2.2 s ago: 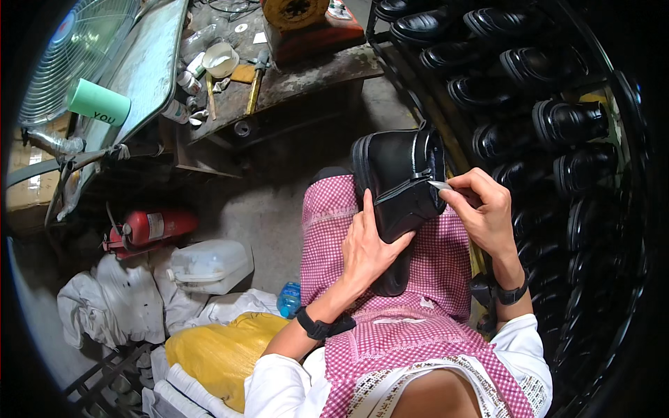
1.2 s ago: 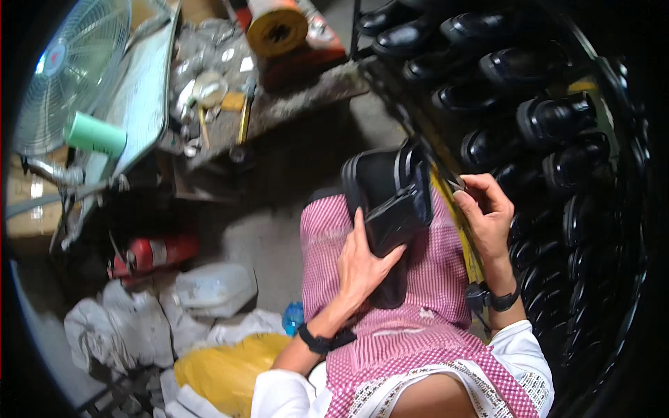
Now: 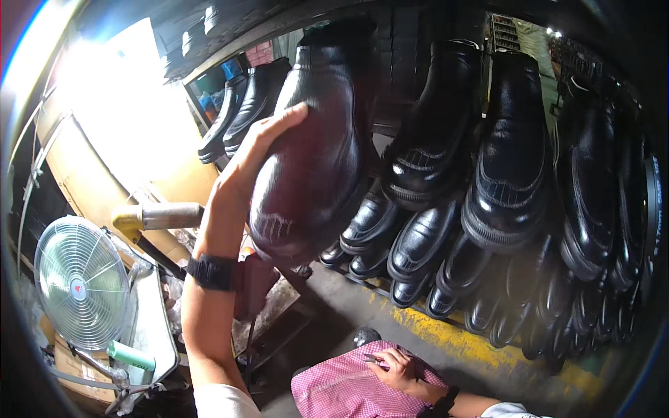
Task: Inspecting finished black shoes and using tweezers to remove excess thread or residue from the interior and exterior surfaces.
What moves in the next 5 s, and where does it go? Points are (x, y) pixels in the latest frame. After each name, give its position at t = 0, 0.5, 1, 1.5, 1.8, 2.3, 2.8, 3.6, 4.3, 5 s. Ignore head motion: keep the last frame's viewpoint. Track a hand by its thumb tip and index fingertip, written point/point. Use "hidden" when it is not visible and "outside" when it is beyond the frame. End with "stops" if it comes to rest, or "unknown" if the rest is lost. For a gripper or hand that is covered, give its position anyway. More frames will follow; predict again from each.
small metal thread snips: (374, 359) (389, 350) (389, 351) (361, 345) (361, 367) (369, 391) (356, 385) (358, 370) (361, 385) (373, 370)
black leather ankle boot: (314, 146) (346, 125) stops
black leather ankle boot: (322, 86) (322, 86) (272, 106) (288, 315) (322, 370) (328, 394) (335, 390) (351, 378) (359, 375) (363, 375)
left hand: (296, 124)/(308, 121) (303, 72)/(288, 66) (254, 128)/(244, 121) (281, 348)/(276, 362) (321, 389)/(324, 391) outside/(313, 404) (347, 417)/(332, 407) (373, 417)/(336, 395) stops
right hand: (370, 364)/(377, 356) (383, 357)/(390, 349) (383, 356)/(390, 345) (363, 346)/(360, 340) (336, 380)/(350, 358) (347, 406)/(354, 379) (346, 396)/(352, 388) (350, 371)/(356, 379) (357, 398)/(359, 380) (369, 379)/(374, 368)

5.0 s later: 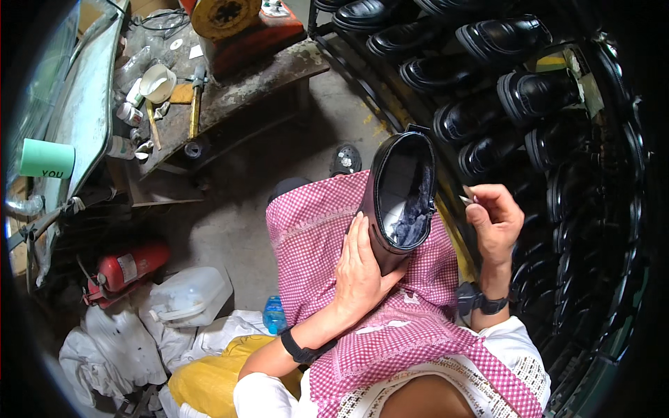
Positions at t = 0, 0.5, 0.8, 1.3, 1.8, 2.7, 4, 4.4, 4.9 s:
small metal thread snips: (469, 198) (453, 218) (453, 226) (474, 215) (461, 215) (453, 222) hidden hidden hidden
black leather ankle boot: (400, 201) (402, 203) hidden hidden hidden (410, 205) (341, 160) (520, 51) hidden
right hand: (460, 209)/(468, 195) (460, 230)/(477, 215) (465, 230)/(484, 223) (478, 222)/(494, 211) (464, 223)/(481, 211) (462, 232)/(480, 218) (379, 241)/(394, 193) (503, 191)/(508, 136) unknown

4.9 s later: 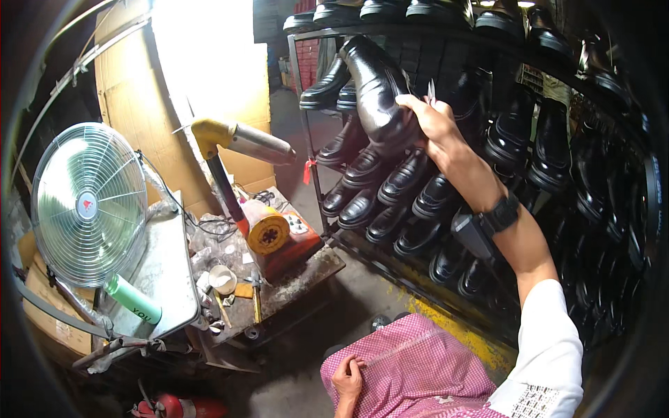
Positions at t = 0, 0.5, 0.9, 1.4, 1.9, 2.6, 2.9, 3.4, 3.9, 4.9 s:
small metal thread snips: (431, 94) (418, 61) (395, 79) (361, 110) (378, 124) hidden hidden hidden (451, 341) (450, 347)
black leather ankle boot: (378, 94) (394, 80) (408, 84) (415, 93) stops
black leather ankle boot: (348, 94) (348, 94) (348, 94) (348, 94) (348, 94) (353, 81) (347, 89) (365, 261) (373, 347) (365, 363)
left hand: (353, 361)/(356, 356) (351, 361)/(354, 357) (345, 361)/(347, 357) (347, 362)/(350, 358) (345, 362)/(349, 359) (345, 360)/(346, 355) (344, 360)/(344, 355) (342, 358)/(345, 354) (359, 365)/(364, 361) (307, 384)/(335, 392)
right hand: (399, 98)/(402, 108) (405, 73)/(421, 86) (419, 86)/(428, 95) (372, 112)/(367, 98) (390, 120)/(387, 109) (361, 83)/(368, 99) (368, 110)/(371, 118) (428, 305)/(406, 291) (445, 370)/(424, 335) (444, 373)/(424, 343)

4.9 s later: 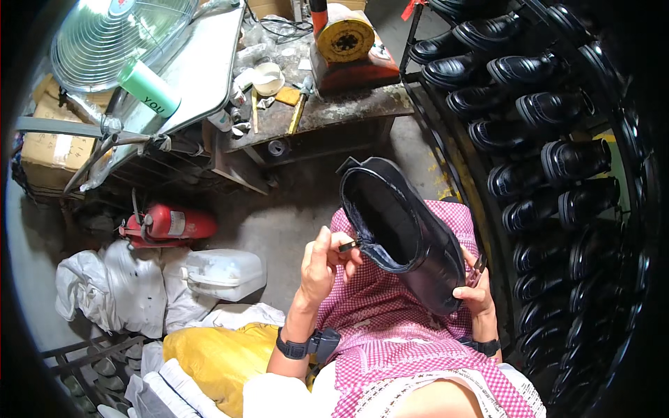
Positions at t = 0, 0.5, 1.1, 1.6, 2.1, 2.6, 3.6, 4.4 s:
small metal thread snips: (477, 270) (480, 265) hidden hidden (564, 30) (557, 6) hidden hidden
black leather ankle boot: (402, 232) (414, 213) (469, 168) (510, 106) hidden outside hidden hidden
left hand: (322, 228)/(349, 253) (340, 227)/(357, 244) (353, 229)/(362, 243) (354, 235)/(360, 247) (356, 237)/(361, 247) (360, 233)/(362, 239) (352, 232)/(352, 242) (353, 237)/(353, 243)
right hand: (457, 294)/(455, 246) (456, 284)/(465, 234) (497, 272)/(475, 256) (522, 214)/(516, 187) (531, 5)/(531, 4) outside/(558, 1) outside (508, 110)/(496, 85)

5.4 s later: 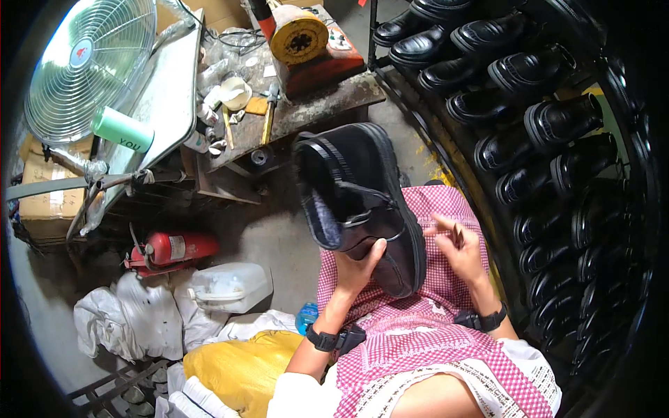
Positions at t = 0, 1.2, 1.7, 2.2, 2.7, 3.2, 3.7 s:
small metal thread snips: (457, 235) hidden (495, 208) (471, 225) (443, 217) stops
black leather ankle boot: (361, 204) (435, 223) (437, 216) (422, 207) (422, 202) stops
left hand: (383, 245)/(370, 229) (434, 269)/(416, 228) (438, 267)/(405, 212) (423, 220)/(410, 197) (429, 229)/(428, 208) (432, 232)/(430, 214) (433, 232)/(431, 214)
right hand: (434, 241)/(434, 215) (459, 230)/(462, 244) (511, 195)/(478, 212) (464, 233)/(471, 216) (441, 229)/(450, 212) (439, 224)/(450, 208) (439, 221)/(451, 208)

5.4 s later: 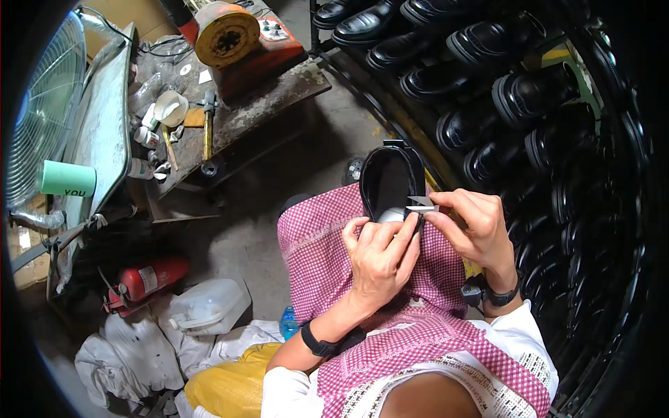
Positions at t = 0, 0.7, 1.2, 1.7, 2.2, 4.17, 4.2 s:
small metal thread snips: (424, 205) (446, 197) (449, 214) (441, 222) (441, 223) (433, 231) (432, 231)
black leather ankle boot: (393, 199) (391, 199) (402, 206) (397, 210) stops
left hand: (413, 238)/(413, 215) (408, 244)/(407, 221) (416, 243)/(427, 234) (426, 250)/(437, 238) (431, 254)/(439, 243) (426, 256)/(433, 247) (425, 256)/(433, 246)
right hand: (433, 215)/(440, 200) (449, 208)/(458, 188) (461, 223)/(467, 206) (451, 230)/(465, 219) (459, 233)/(468, 229) (445, 235)/(461, 227) (444, 235)/(461, 227)

